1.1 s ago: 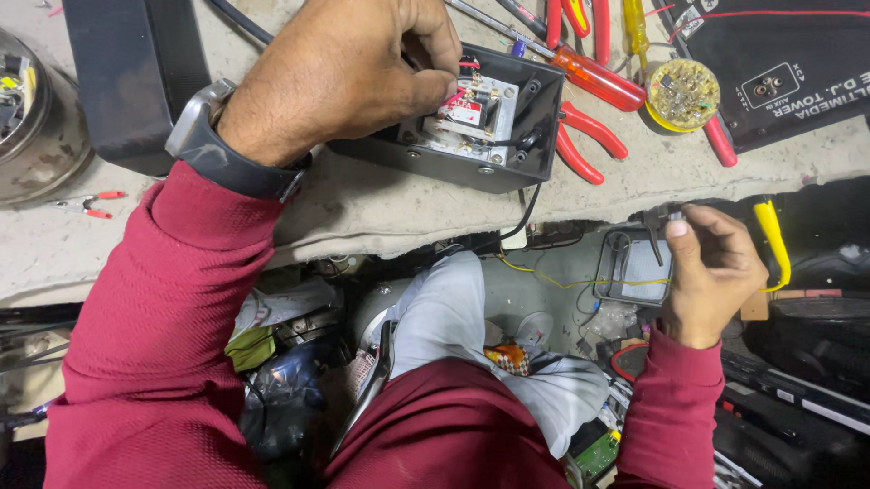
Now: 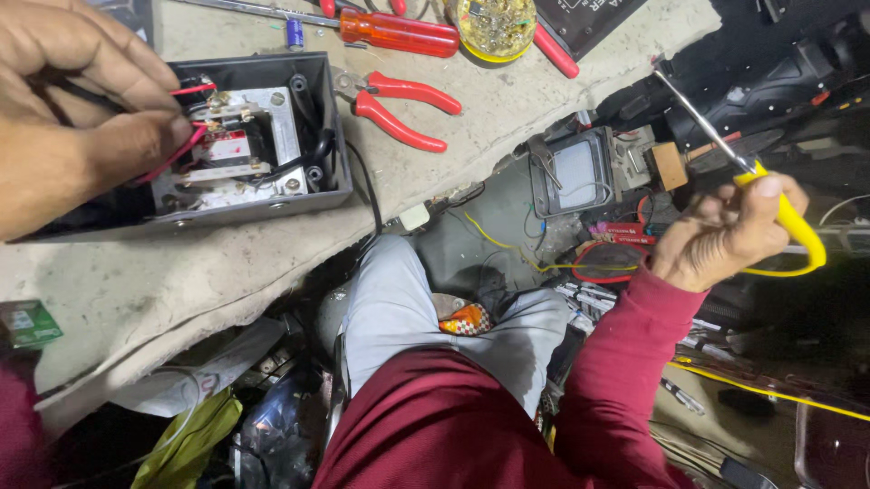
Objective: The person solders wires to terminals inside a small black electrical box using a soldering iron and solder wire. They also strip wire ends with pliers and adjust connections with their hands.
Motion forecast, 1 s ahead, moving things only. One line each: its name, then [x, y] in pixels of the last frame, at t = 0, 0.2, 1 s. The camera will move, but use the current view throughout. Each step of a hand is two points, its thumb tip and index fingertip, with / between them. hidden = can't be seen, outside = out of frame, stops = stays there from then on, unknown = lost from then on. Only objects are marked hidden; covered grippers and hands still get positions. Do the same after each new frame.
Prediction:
yellow-handled soldering iron: [754, 179] [733, 107] [648, 19]
right hand: [784, 182]/[770, 188] [758, 100]/[762, 107] [642, 4]/[671, 9]

